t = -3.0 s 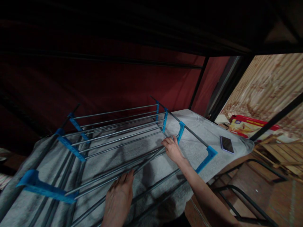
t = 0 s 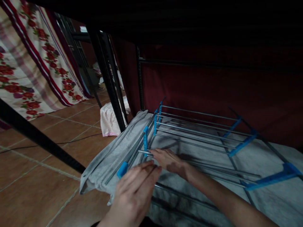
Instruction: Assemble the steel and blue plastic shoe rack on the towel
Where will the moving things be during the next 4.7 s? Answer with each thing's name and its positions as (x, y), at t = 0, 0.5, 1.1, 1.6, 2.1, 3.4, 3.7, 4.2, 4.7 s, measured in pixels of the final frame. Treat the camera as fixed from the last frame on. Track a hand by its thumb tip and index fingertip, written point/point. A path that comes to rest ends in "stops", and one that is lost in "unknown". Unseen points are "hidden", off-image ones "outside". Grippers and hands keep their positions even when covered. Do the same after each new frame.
steel rod: (195, 163) (207, 164) (206, 151) (208, 149) (208, 145) (204, 144) (206, 139) (199, 143) (200, 144)
steel and blue plastic shoe rack: (198, 148) (198, 148) (198, 148) (198, 148) (198, 148) (198, 148) (198, 148) (194, 144) (195, 143)
left hand: (148, 183)/(162, 170) (128, 140)/(129, 138) (145, 130)/(148, 131) (146, 130)/(149, 130) (146, 130)/(149, 131) (211, 131)/(204, 121) (255, 152)/(257, 148) (291, 167)/(293, 164) (290, 169)/(288, 162)
right hand: (155, 157)/(150, 156) (166, 154)/(157, 147) (165, 142)/(156, 135) (163, 141)/(156, 135) (163, 140)/(156, 135) (196, 155)/(190, 144) outside (288, 173)/(276, 165) (286, 171)/(276, 164)

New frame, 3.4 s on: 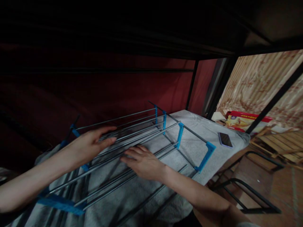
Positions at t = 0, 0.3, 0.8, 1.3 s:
steel rod: (134, 148) (136, 141) (137, 146) (138, 147)
steel and blue plastic shoe rack: (129, 150) (129, 150) (135, 149) (135, 148)
left hand: (126, 136)/(123, 129) (164, 130)/(165, 126) (181, 126)/(182, 123) (181, 127)/(180, 124)
right hand: (131, 165)/(122, 159) (185, 127)/(182, 121) (183, 129)/(179, 128) (182, 129)/(179, 127)

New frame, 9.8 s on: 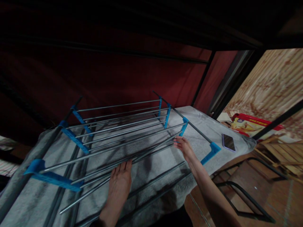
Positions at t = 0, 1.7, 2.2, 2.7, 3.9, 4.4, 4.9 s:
steel rod: (129, 167) (137, 161) (136, 160) (133, 158) (127, 159) stops
steel and blue plastic shoe rack: (130, 142) (130, 142) (130, 142) (130, 142) (123, 149) (127, 148) (128, 146)
left hand: (126, 169)/(131, 161) (141, 163)/(144, 156) (141, 160)/(143, 152) unknown
right hand: (178, 140)/(177, 138) (131, 170)/(121, 172) (64, 202)/(61, 194) (57, 195)/(68, 183) (56, 189)/(68, 184) (56, 189)/(65, 185) (59, 189)/(67, 184)

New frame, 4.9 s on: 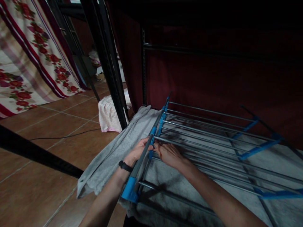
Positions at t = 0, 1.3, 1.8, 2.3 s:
steel rod: (206, 166) (209, 168) (210, 165) (214, 167)

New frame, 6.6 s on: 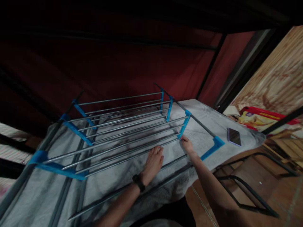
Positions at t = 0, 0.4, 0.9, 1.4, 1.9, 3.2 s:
left hand: (161, 157)/(163, 150) (170, 144)/(172, 140) (173, 140)/(176, 137) (176, 139)/(176, 137) (176, 139)/(175, 137) (174, 136)/(176, 132)

